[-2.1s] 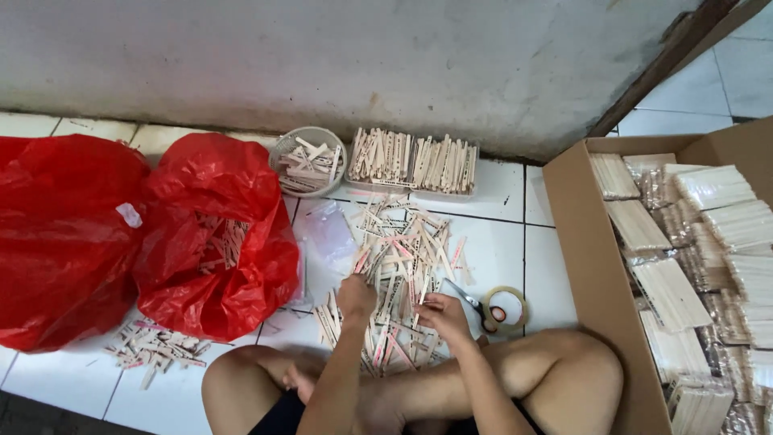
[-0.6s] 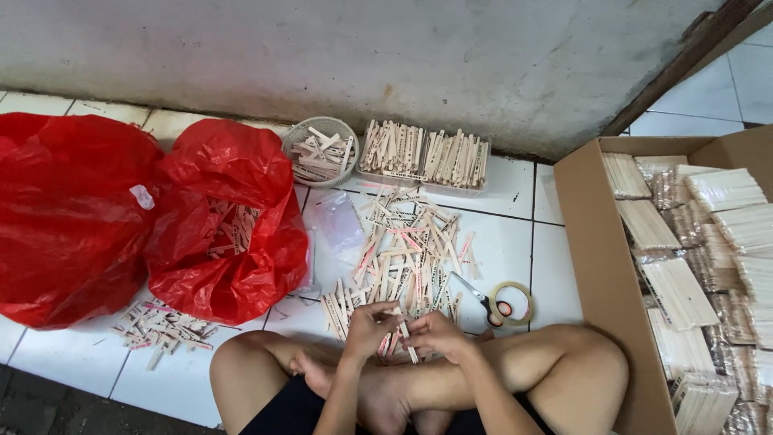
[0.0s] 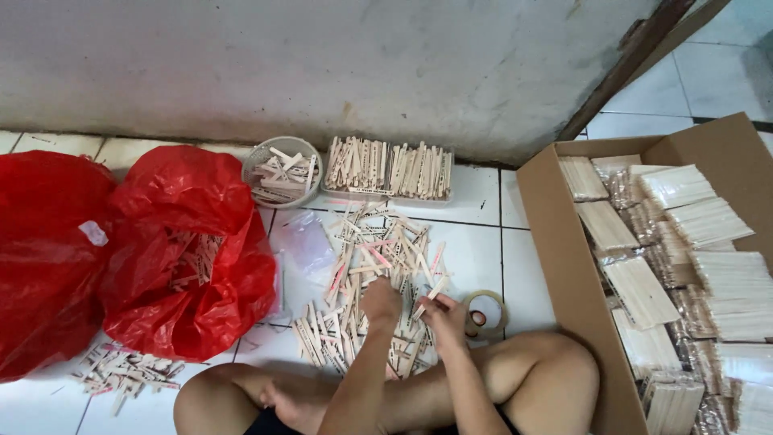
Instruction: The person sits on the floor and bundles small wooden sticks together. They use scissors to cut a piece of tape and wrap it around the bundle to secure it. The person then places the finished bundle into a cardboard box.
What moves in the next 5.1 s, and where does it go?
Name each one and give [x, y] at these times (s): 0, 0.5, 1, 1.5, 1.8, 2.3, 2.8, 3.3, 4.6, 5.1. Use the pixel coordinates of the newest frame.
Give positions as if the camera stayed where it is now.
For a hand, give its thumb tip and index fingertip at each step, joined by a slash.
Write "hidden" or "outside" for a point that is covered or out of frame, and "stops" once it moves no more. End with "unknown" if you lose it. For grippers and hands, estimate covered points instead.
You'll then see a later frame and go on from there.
bundle of wooden sticks: [429, 298] [403, 310] [390, 323] [386, 331] [387, 339] [386, 331] [384, 338] [389, 343] stops
left hand: [393, 294]/[391, 295] [392, 320]/[393, 309] [387, 337]/[391, 321] [384, 340]/[372, 313] [377, 334]/[376, 317] [378, 322]/[360, 292] [380, 331]/[371, 297] [379, 333]/[381, 320] [380, 337]/[378, 323] [378, 337]/[374, 321]
right hand: [422, 295]/[428, 294] [395, 309]/[401, 306] [385, 329]/[395, 315] [380, 335]/[386, 327] [381, 336]/[385, 328] [379, 335]/[381, 330] [380, 341]/[382, 340] [384, 341]/[385, 340] [383, 347]/[383, 341] [381, 350]/[386, 339]

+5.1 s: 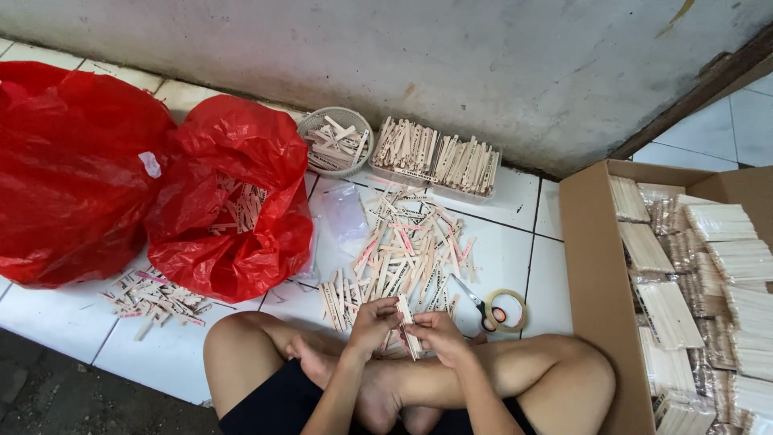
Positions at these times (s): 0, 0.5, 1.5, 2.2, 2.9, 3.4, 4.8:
bundle of wooden sticks: [409, 326] [409, 327] [406, 330] [475, 292] [431, 295] [422, 307] [408, 333]
left hand: [403, 314]/[399, 299] [403, 315]/[405, 302] [406, 317]/[403, 293] [439, 299]/[422, 281] [421, 306]/[423, 292] [418, 314]/[414, 297] [408, 324]/[404, 293]
right hand: [404, 326]/[407, 318] [405, 325]/[400, 324] [400, 334]/[399, 332] [469, 288]/[468, 288] [423, 299]/[421, 294] [417, 311]/[414, 303] [404, 335]/[403, 331]

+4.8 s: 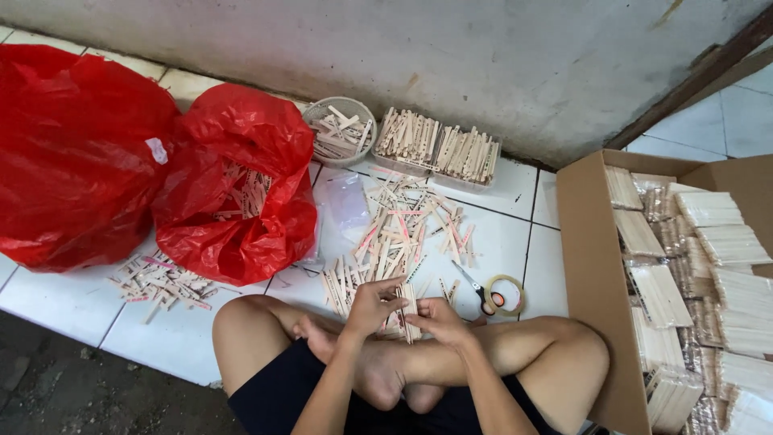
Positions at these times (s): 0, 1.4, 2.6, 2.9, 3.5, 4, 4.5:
bundle of wooden sticks: [409, 313] [413, 312] [418, 308] [435, 288] [424, 299] [425, 299] [443, 281]
left hand: [410, 303]/[405, 274] [422, 298]/[425, 283] [431, 289]/[430, 275] [432, 263]/[439, 251] [425, 279]/[423, 269] [430, 284]/[430, 269] [407, 235]/[398, 235]
right hand: [405, 316]/[405, 312] [395, 327]/[390, 313] [395, 312]/[393, 307] [415, 277]/[415, 276] [403, 297]/[405, 298] [404, 295]/[401, 295] [428, 267]/[425, 269]

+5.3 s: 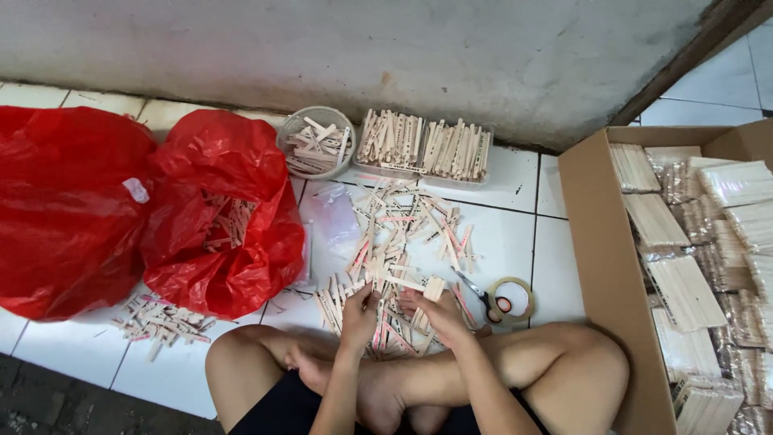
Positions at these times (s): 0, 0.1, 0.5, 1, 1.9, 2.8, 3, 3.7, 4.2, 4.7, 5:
bundle of wooden sticks: [429, 302] [433, 299] [436, 300] [427, 304] [417, 318] [421, 305] [427, 297] [432, 293] [439, 291] stops
left hand: [373, 291]/[380, 289] [371, 293]/[370, 286] [372, 291]/[380, 284] [409, 300]/[417, 295] [404, 301]/[402, 278] [391, 277]/[399, 276] [369, 244]/[371, 239] [349, 245]/[350, 229] [400, 242]/[394, 252] [396, 286]/[405, 280] [415, 302]/[416, 307]
right hand: [393, 287]/[407, 291] [413, 285]/[413, 284] [416, 293]/[413, 290] [410, 297]/[412, 296] [392, 312]/[395, 321] [404, 303]/[400, 302] [408, 288]/[408, 294] [417, 284]/[412, 284] [421, 283]/[420, 281] stops

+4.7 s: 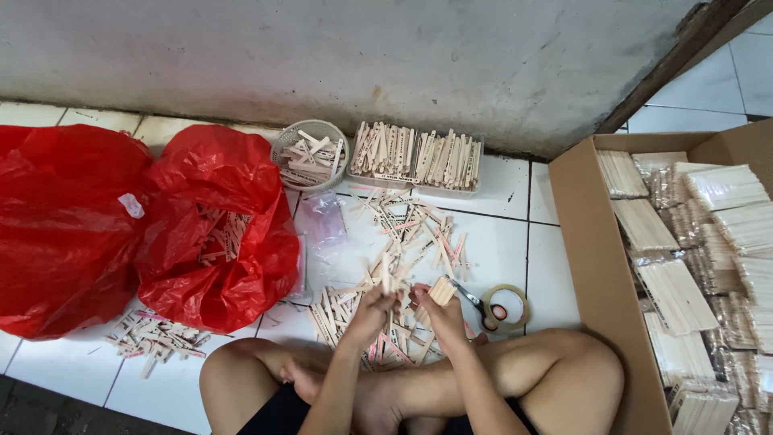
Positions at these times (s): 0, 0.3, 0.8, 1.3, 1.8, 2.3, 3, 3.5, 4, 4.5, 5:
bundle of wooden sticks: [436, 298] [437, 301] [423, 311] [412, 329] [406, 335] [407, 335] [402, 337] [400, 340] stops
left hand: [392, 298]/[401, 292] [411, 314]/[412, 319] [405, 325]/[407, 307] [394, 337]/[392, 318] [381, 342]/[383, 334] [391, 344]/[397, 337] [392, 324]/[383, 299] [387, 324]/[389, 303] [393, 324]/[397, 308] [403, 333]/[402, 303] [413, 330]/[419, 314]
right hand: [419, 290]/[418, 289] [417, 292]/[417, 288] [410, 309]/[434, 318] [392, 322]/[433, 309] [389, 330]/[407, 318] [389, 329]/[426, 317] [383, 330]/[413, 346] [388, 338]/[392, 345] [388, 338]/[386, 327] [384, 345]/[381, 341] [381, 357]/[384, 342]

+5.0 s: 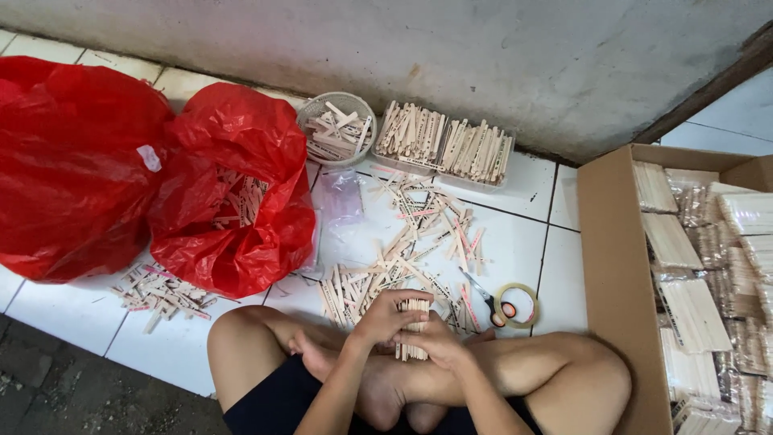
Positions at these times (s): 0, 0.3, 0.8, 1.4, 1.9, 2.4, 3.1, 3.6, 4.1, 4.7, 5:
bundle of wooden sticks: [413, 329] [414, 329] [412, 332] [412, 331] [435, 291] [438, 287] [437, 291] [453, 290] [436, 296] [429, 301] [429, 307]
left hand: [427, 315]/[434, 299] [410, 317]/[413, 278] [417, 318]/[425, 303] [422, 316]/[428, 305] [404, 201]/[416, 200] [397, 227]/[406, 233] [407, 284]/[414, 284] [369, 291]/[374, 290] [410, 306]/[413, 285] [409, 316]/[406, 287] [412, 323]/[411, 296]
right hand: [390, 338]/[394, 323] [392, 336]/[391, 307] [390, 336]/[390, 322] [389, 341]/[387, 332] [415, 284]/[419, 282] [420, 281]/[423, 277] [420, 282]/[423, 274] [435, 286]/[440, 296] [421, 287]/[427, 279] [416, 292]/[431, 294] [411, 298]/[448, 298]

